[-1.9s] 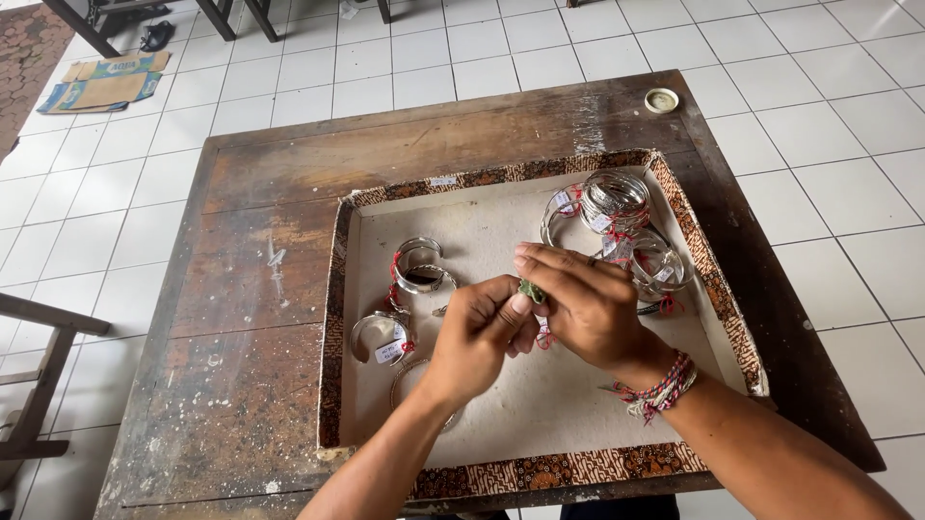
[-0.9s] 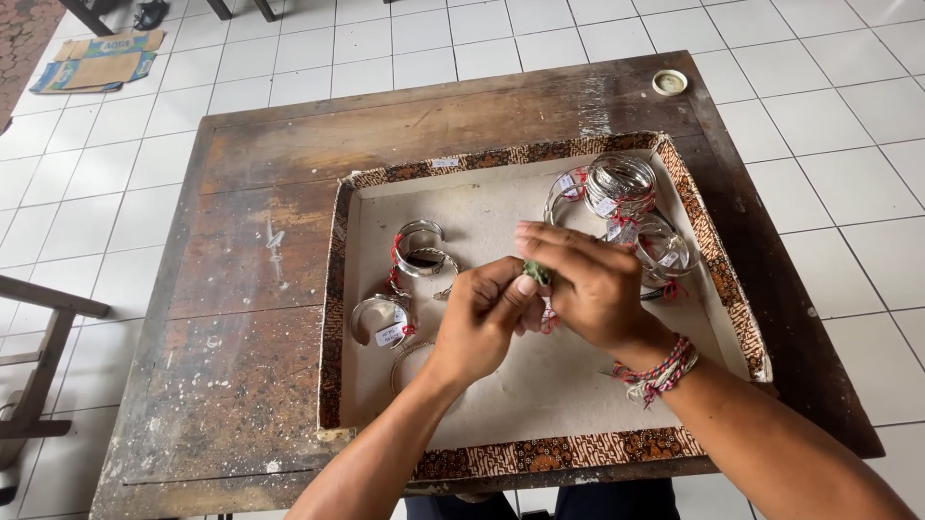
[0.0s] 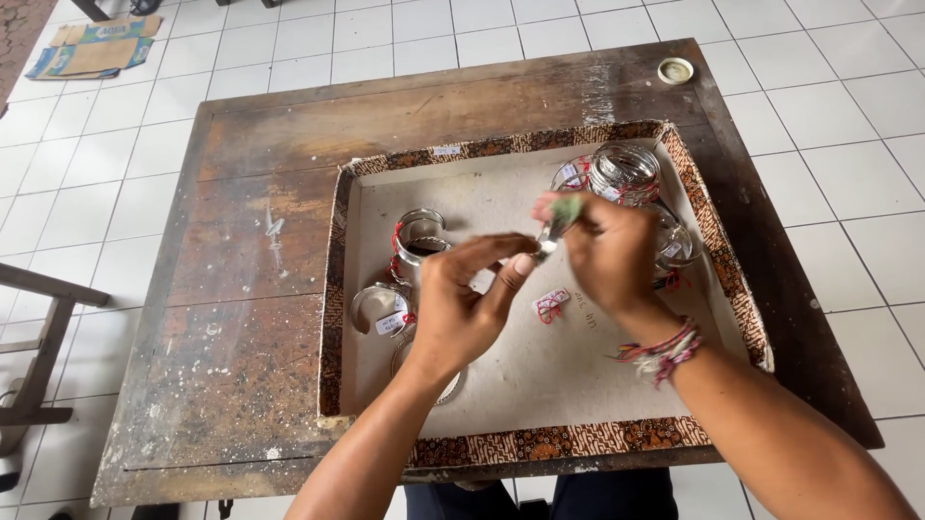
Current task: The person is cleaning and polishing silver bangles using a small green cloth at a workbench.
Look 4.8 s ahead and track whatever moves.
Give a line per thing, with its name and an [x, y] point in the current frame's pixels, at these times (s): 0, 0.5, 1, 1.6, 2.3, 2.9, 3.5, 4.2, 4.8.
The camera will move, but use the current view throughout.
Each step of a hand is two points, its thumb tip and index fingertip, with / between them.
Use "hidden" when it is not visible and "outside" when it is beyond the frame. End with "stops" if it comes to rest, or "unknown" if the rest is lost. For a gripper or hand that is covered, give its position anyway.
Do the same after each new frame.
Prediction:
small green polishing cloth: [564, 212] [558, 219] [566, 209] [585, 189] [574, 181] [575, 185] [519, 242] [528, 262] [528, 246]
narrow engraved silver cuff bangle: [548, 240] [543, 252] [560, 251] [514, 226] [526, 230] [532, 236] hidden hidden hidden
left hand: [536, 256]/[540, 249] [551, 283]/[549, 307] [553, 270]/[562, 290] [507, 244]/[527, 274] [520, 249]/[537, 275] [528, 252]/[541, 282] [516, 256]/[529, 283] [533, 271]/[532, 294] [537, 265]/[543, 291]
right hand: [548, 205]/[541, 198] [535, 219]/[537, 214] [549, 220]/[542, 225] [563, 194]/[577, 184] [598, 174]/[583, 151] [577, 186]/[579, 181] [532, 242]/[518, 235] [555, 248]/[520, 248] [552, 242]/[520, 233]

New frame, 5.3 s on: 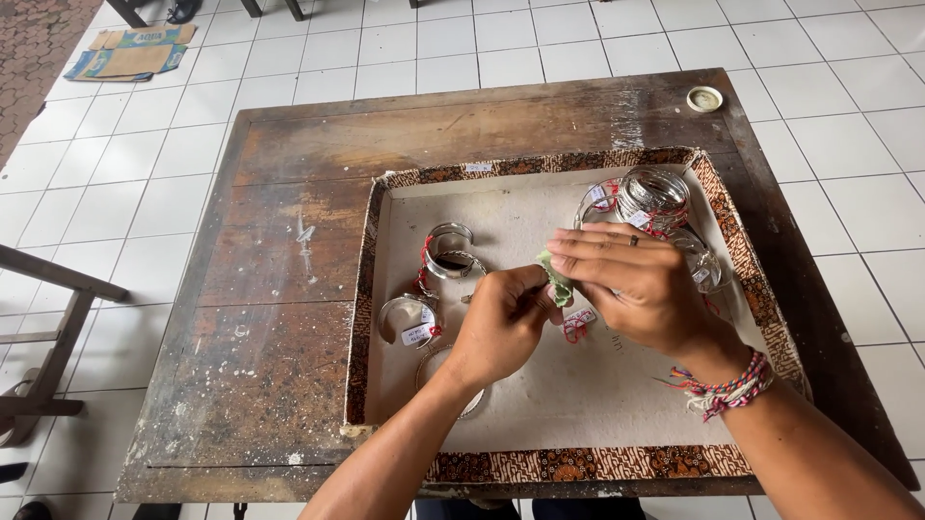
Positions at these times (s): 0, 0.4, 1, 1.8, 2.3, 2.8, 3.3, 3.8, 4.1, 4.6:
small green polishing cloth: [556, 280] [574, 253] [577, 259] [556, 278] [576, 262] [590, 257] [603, 276] [689, 226] [701, 221] [589, 231]
narrow engraved silver cuff bangle: hidden [575, 277] [568, 275] [570, 278] [571, 280] [565, 261] [575, 266] [690, 264] [690, 264] hidden
left hand: [558, 290]/[558, 315] [578, 291]/[584, 315] [572, 287]/[583, 315] [565, 288]/[569, 326] [574, 295]/[581, 331] [540, 263]/[562, 277] [548, 274]/[561, 284] [447, 274]/[458, 257] [419, 301]/[408, 299] [471, 299]/[473, 297]
right hand: [570, 267]/[548, 269] [586, 251]/[576, 240] [585, 254]/[569, 245] [568, 274]/[545, 278] [581, 265]/[571, 248] [593, 245]/[589, 250] [589, 288]/[601, 273] [715, 230]/[704, 230] [705, 220]/[700, 210] [590, 236]/[572, 210]

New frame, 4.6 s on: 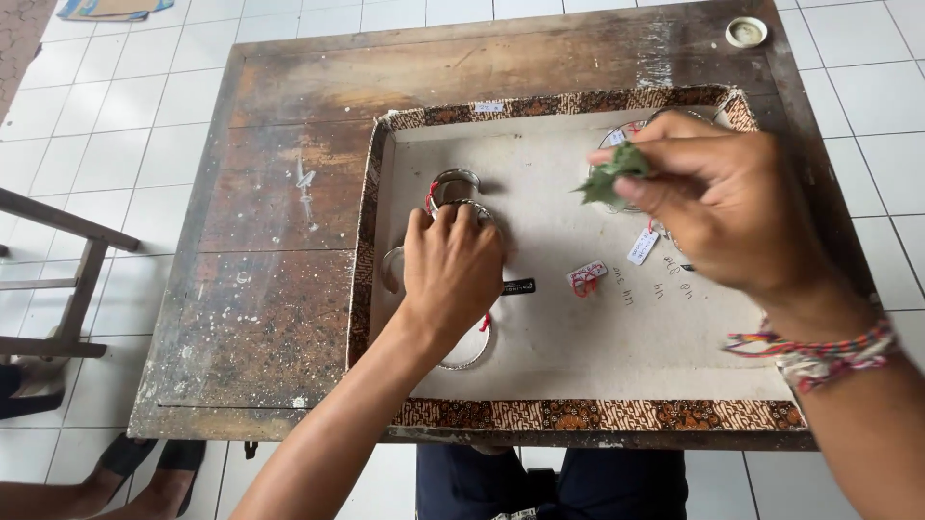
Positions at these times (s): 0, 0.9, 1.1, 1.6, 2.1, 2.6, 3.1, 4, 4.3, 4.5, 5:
small green polishing cloth: [613, 175] [571, 180] [564, 193] [601, 173] [565, 259] [566, 316] [628, 352] [563, 322] [604, 348] [613, 337] [611, 334]
wide smooth silver cuff bangle with red string: [454, 191] [538, 189] [541, 204] [563, 214] [542, 250] [554, 278] [570, 318] [558, 319] [554, 319] [562, 304] [558, 305]
left hand: [480, 251]/[481, 249] [527, 214]/[508, 227] [539, 227]/[520, 239] [557, 244]/[550, 240] [556, 271]/[545, 255] [563, 307]/[549, 308] [544, 318]/[540, 347] [564, 293]/[552, 306] [547, 311]/[525, 341] [550, 300]/[546, 323] [540, 295]/[525, 326]
right hand: [613, 181]/[595, 152] [584, 180]/[582, 161] [571, 201]/[569, 174] [610, 173]/[617, 160] [574, 243]/[550, 259] [564, 306]/[585, 305] [621, 326]/[617, 347] [547, 313]/[584, 323] [585, 339]/[596, 362] [589, 328]/[592, 336] [601, 319]/[592, 344]

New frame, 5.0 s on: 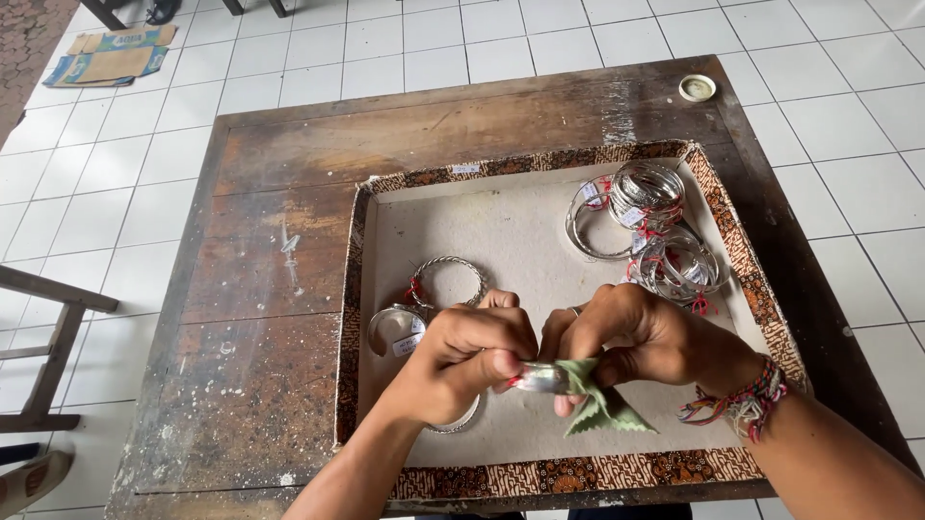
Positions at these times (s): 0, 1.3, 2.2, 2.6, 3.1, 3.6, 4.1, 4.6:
small green polishing cloth: [597, 402] [580, 368] [589, 308] [593, 297] [598, 304] [597, 291] [595, 280] [582, 267]
wide smooth silver cuff bangle with red string: [542, 378] [546, 355] [556, 343] [553, 344] [558, 343] [550, 338] [519, 275] [529, 283]
left hand: [525, 365]/[513, 393] [543, 346]/[535, 368] [533, 344]/[540, 354] [529, 349]/[543, 355] [533, 348]/[541, 350] [516, 336]/[522, 360] [491, 269]/[515, 288] [527, 292]/[540, 306]
right hand: [585, 389]/[580, 410] [562, 373]/[582, 385] [577, 325]/[566, 323] [580, 329]/[556, 274] [573, 337]/[562, 327] [579, 317]/[568, 306] [549, 304]/[565, 268] [577, 258]/[635, 262]

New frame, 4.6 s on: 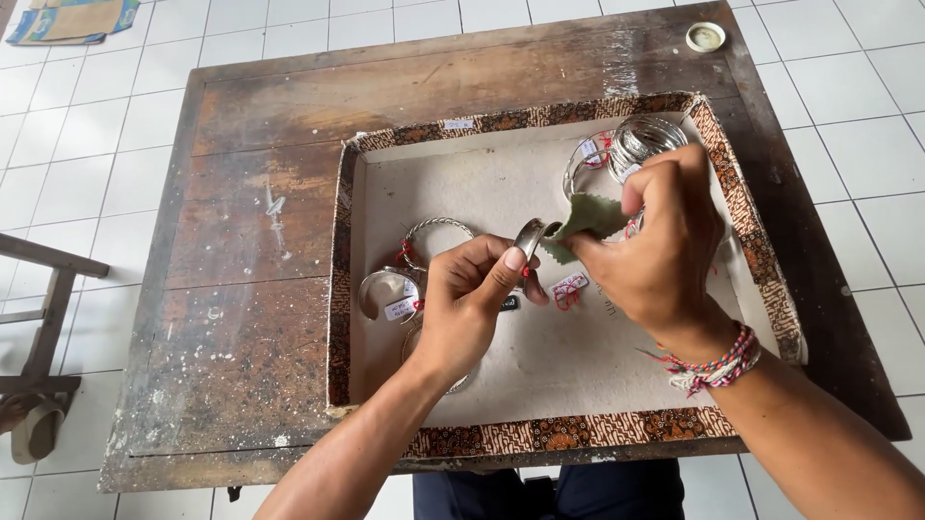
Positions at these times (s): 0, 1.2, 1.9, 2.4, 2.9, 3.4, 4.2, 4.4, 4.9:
small green polishing cloth: [582, 225] [533, 225] [520, 243] [526, 227] [517, 238] [530, 223] [528, 231] [522, 239] [537, 224]
wide smooth silver cuff bangle with red string: [528, 241] [539, 253] stops
left hand: [525, 250]/[539, 265] [539, 266]/[549, 275] [546, 271]/[547, 302] [548, 281]/[548, 305] [522, 255]/[538, 286] [540, 270]/[549, 297] [538, 266]/[548, 299] [532, 265]/[537, 299] [543, 269]/[542, 308]
right hand: [577, 216]/[638, 218] [559, 223]/[545, 228] [553, 257]/[534, 254] [557, 223]/[550, 226] [539, 232]/[533, 247] [560, 231]/[554, 245] [555, 232]/[556, 247] [542, 242]/[544, 269] [569, 224]/[560, 237]

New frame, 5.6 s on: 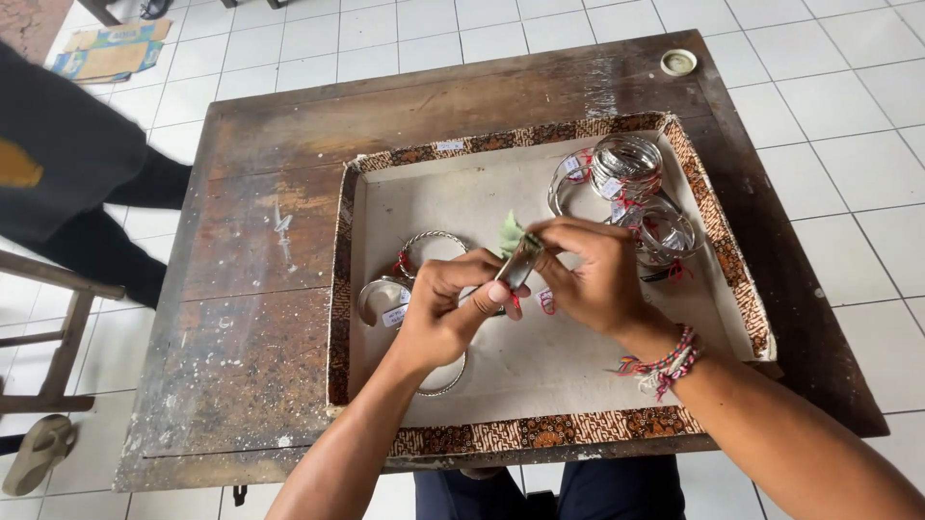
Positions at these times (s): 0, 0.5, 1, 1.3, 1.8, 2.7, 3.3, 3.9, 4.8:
small green polishing cloth: [513, 237] [528, 232] [531, 249] [531, 237] [516, 257] [559, 320] [547, 303] [543, 317] [548, 324]
wide smooth silver cuff bangle with red string: [517, 264] [524, 263] [520, 296] [489, 262] [489, 261] [525, 313] [512, 305] [526, 294] [526, 298]
left hand: [515, 285]/[516, 314] [465, 236]/[507, 259] [524, 277]/[533, 260] [473, 247]/[487, 226] [461, 248]/[474, 229] [516, 310]/[505, 335] [496, 308]/[514, 337] [527, 308]/[498, 336] [526, 310]/[502, 337]
right hand: [521, 240]/[523, 252] [528, 246]/[523, 251] [517, 272]/[516, 259] [548, 217]/[544, 222] [535, 244]/[530, 257] [541, 315]/[560, 330] [534, 292]/[548, 320] [522, 310]/[547, 321] [525, 312]/[543, 324]

